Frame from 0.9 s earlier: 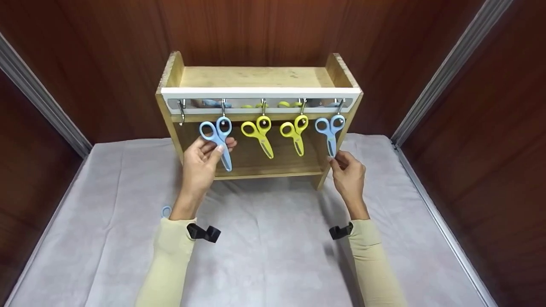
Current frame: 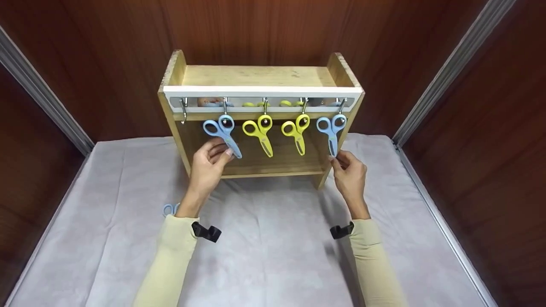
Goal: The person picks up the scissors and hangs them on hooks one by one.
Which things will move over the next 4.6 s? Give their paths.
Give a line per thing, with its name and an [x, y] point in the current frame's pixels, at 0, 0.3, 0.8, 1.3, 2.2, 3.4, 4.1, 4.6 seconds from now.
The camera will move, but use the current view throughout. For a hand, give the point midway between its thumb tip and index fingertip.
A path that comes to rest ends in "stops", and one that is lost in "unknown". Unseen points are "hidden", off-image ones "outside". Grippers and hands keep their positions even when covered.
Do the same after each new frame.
light blue scissors: [171, 211] [171, 211] [171, 211] [171, 211] [171, 211] [176, 210] [169, 206] [175, 198]
left hand: [234, 144] [235, 152] [227, 170] [205, 181] [179, 209] [176, 208] [175, 212] [181, 196]

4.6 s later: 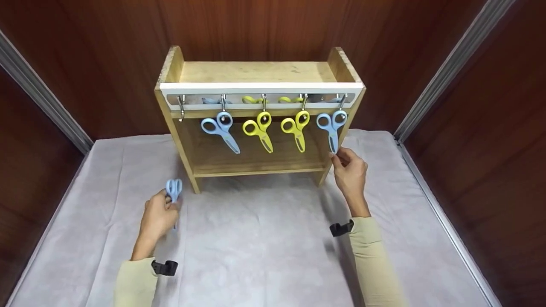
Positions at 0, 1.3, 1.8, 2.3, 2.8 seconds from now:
light blue scissors: [174, 198] [184, 161] [178, 145] [177, 140] [180, 138]
left hand: [179, 196] [196, 157] [190, 140] [187, 136] [191, 134]

